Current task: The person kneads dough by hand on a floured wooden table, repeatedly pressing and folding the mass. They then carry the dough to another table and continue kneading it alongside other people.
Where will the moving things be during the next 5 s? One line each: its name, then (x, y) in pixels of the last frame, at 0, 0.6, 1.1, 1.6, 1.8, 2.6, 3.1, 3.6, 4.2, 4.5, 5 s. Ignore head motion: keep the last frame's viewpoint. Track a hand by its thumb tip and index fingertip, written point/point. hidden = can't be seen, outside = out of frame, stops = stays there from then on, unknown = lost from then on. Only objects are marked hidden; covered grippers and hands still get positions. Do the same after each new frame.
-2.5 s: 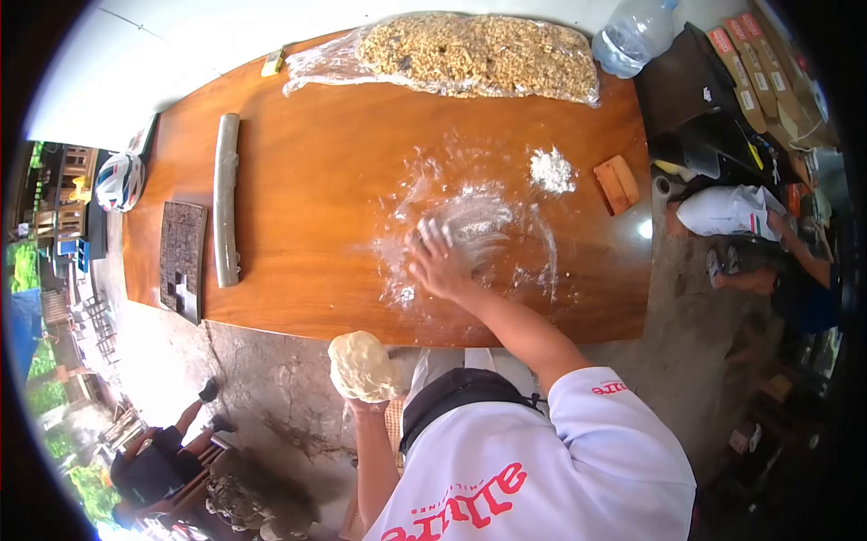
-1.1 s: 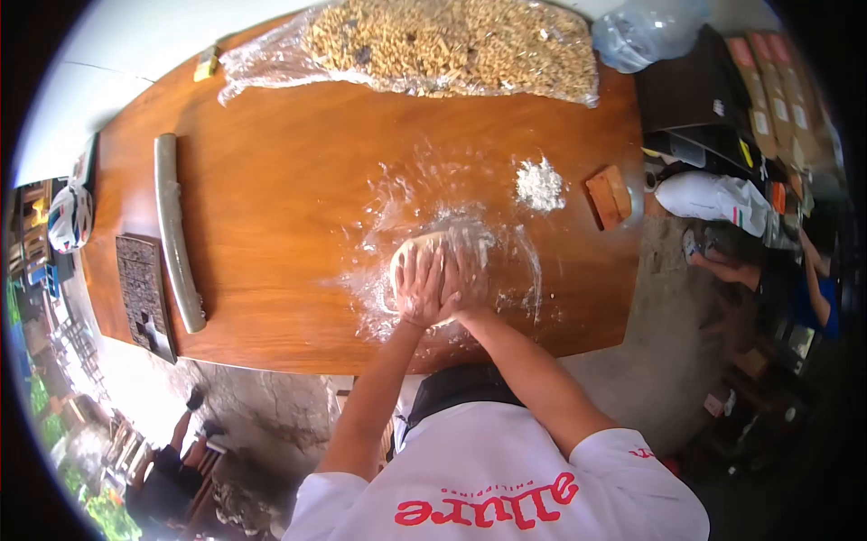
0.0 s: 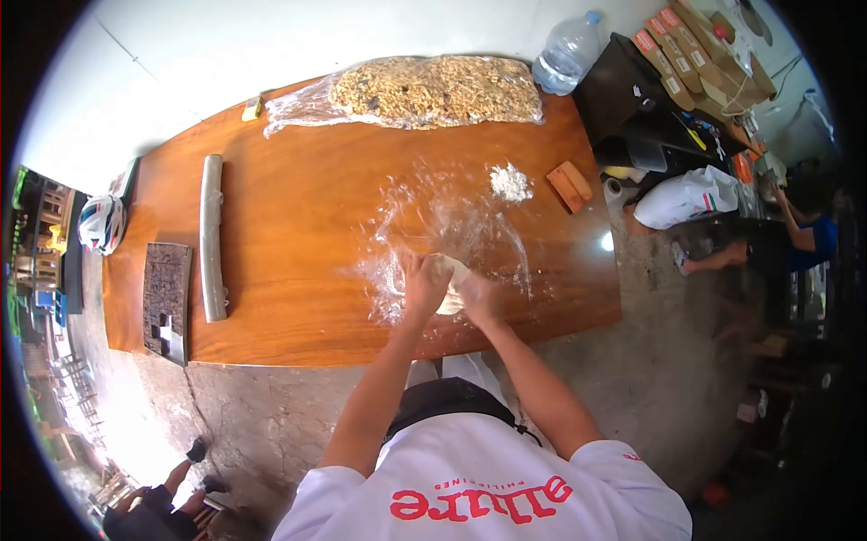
pale dough ball: (444, 284) (447, 265) (450, 223) (458, 275) (456, 281) (454, 201) (453, 243) (439, 281) (443, 225) (450, 229) (442, 277)
left hand: (450, 269)/(438, 253) (451, 257)/(447, 232) (439, 237)/(427, 218) (449, 256)/(444, 256) (450, 278)/(446, 274) (447, 211)/(438, 193) (449, 221)/(443, 210) (422, 279)/(416, 255) (425, 203)/(419, 185) (442, 227)/(428, 212) (452, 245)/(442, 244)
right hand: (452, 291)/(453, 280) (446, 253)/(450, 232) (476, 170)/(470, 163) (473, 279)/(473, 272) (454, 273)/(457, 259) (456, 150)/(445, 139) (446, 274)/(442, 250) (431, 267)/(437, 253) (434, 189)/(436, 171) (456, 166)/(451, 163) (451, 290)/(451, 274)

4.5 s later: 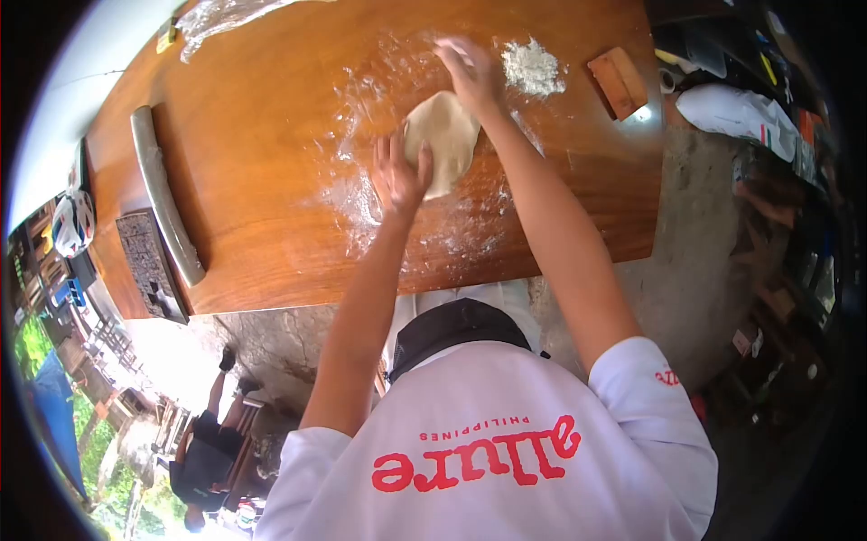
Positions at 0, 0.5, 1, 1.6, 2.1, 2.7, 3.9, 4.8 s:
pale dough ball: (438, 145) (427, 221) (411, 249) (424, 160) (430, 152) (440, 206) (435, 205) (441, 199)
left hand: (426, 143)/(405, 120) (439, 180)/(426, 168) (397, 256)/(387, 230) (412, 134)/(410, 103) (405, 171)/(396, 156) (430, 199)/(418, 170) (418, 203)/(415, 174) (417, 197)/(411, 171)
right hand: (443, 52)/(435, 45) (438, 241)/(438, 221) (410, 248)/(410, 227) (436, 119)/(437, 90) (438, 67)/(434, 68) (444, 230)/(436, 214) (396, 301)/(392, 295) (461, 283)/(459, 280)

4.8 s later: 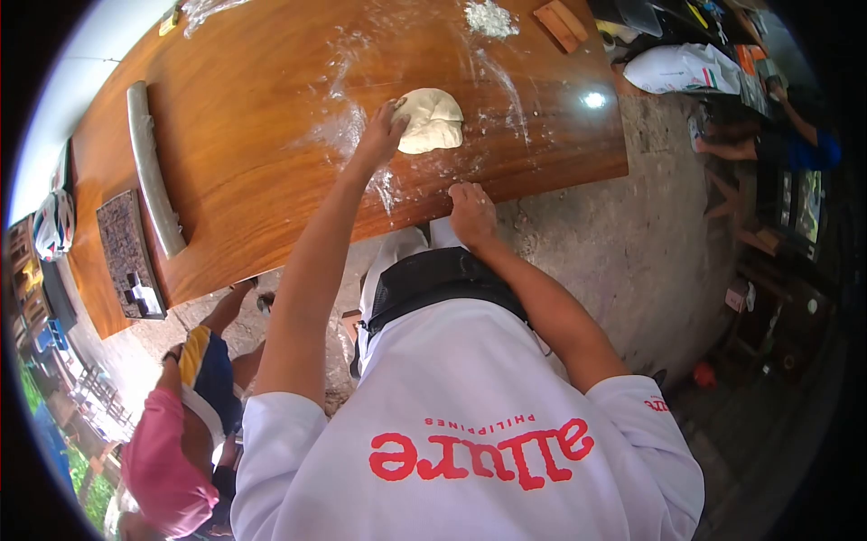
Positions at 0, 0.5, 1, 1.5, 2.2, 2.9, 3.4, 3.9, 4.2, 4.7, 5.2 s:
pale dough ball: (427, 120) (427, 121) (427, 121) (427, 120) (421, 125) (411, 47) (417, 85) (407, 120) (416, 110) (420, 45) (420, 86)
right hand: (457, 200)/(454, 196) (459, 193)/(457, 187) (458, 194)/(457, 189) (457, 191)/(456, 188) (415, 106)/(420, 85) (395, 5)/outside (422, 91)/(412, 68) (400, 117)/(403, 94) (410, 101)/(414, 78) outside (403, 137)/(397, 115)

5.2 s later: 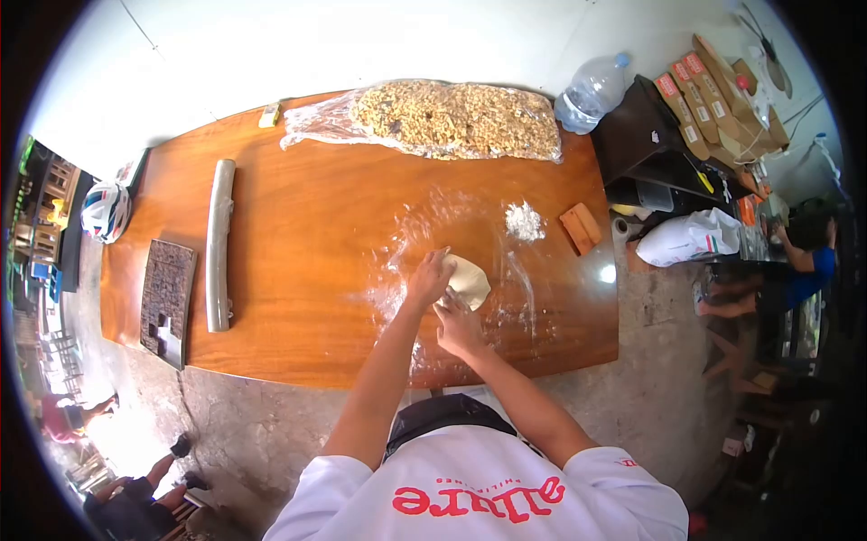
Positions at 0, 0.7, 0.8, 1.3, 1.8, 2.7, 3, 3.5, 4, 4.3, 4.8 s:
pale dough ball: (459, 283) (464, 306) (461, 295) (471, 248) (460, 286) (457, 297) (459, 254) (456, 263) stops
left hand: (452, 260)/(447, 253) (452, 298)/(453, 283) (450, 274)/(449, 258) (477, 238)/(462, 219) (452, 253)/(439, 240) (459, 292)/(458, 271) (454, 230)/(450, 215) (400, 246)/(406, 239) (371, 327)/(378, 321) (364, 342)/(373, 337) (399, 358)/(407, 358)
right hand: (438, 321)/(437, 301) (451, 313)/(458, 292) (458, 285)/(462, 266) (490, 192)/(481, 190) (444, 309)/(457, 279) (456, 288)/(464, 266) (466, 216)/(471, 205) (532, 218)/(529, 214) (522, 181)/(521, 171) (475, 233)/(470, 222) (456, 301)/(454, 294)

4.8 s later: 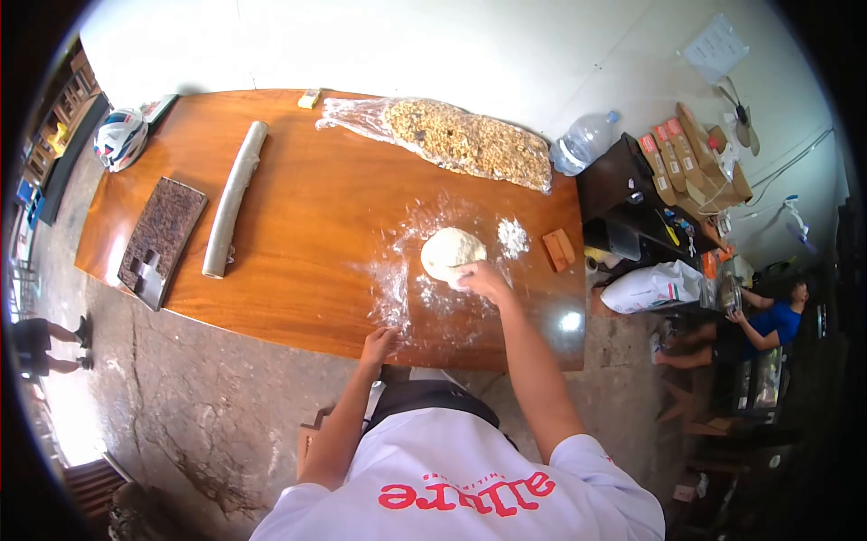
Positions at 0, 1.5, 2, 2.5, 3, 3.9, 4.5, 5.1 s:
pale dough ball: (452, 256) (457, 236) (449, 261) (444, 282) (450, 294) (446, 276) (443, 318) (456, 240)
left hand: (393, 327)/(399, 331) (455, 215)/(443, 199) (436, 270)/(428, 266) (441, 279)/(437, 270) (452, 290)/(453, 271) (433, 259)/(424, 257) (445, 303)/(444, 290) (451, 197)/(448, 191)
right hand: (455, 280)/(453, 275) (463, 209)/(475, 193) (458, 235)/(459, 230) (455, 244)/(461, 240) (448, 293)/(455, 274) (459, 261)/(460, 250) (441, 312)/(448, 295) (463, 196)/(466, 187)

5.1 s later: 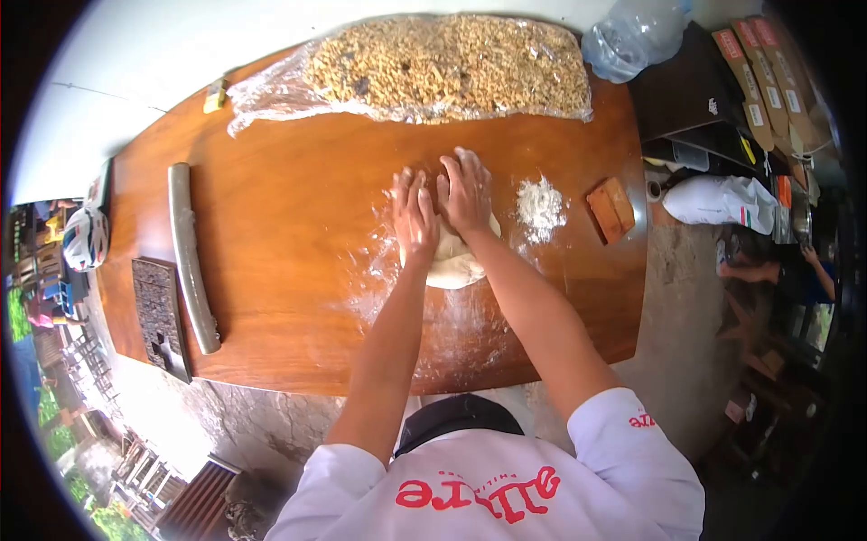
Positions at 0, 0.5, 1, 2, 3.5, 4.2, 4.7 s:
pale dough ball: (450, 248) (442, 307) (450, 359) (472, 268) (448, 280) (444, 289) (441, 338)
left hand: (425, 191)/(422, 173) (418, 310)/(411, 301) (440, 347)/(436, 325) (463, 269)/(447, 246) (435, 262)/(432, 238) (430, 307)/(420, 303) (435, 317)/(429, 305)
right hand: (447, 176)/(450, 157) (441, 296)/(444, 272) (450, 354)/(456, 332) (502, 197)/(493, 187) (451, 244)/(458, 226) (442, 265)/(446, 242) (453, 318)/(456, 310)

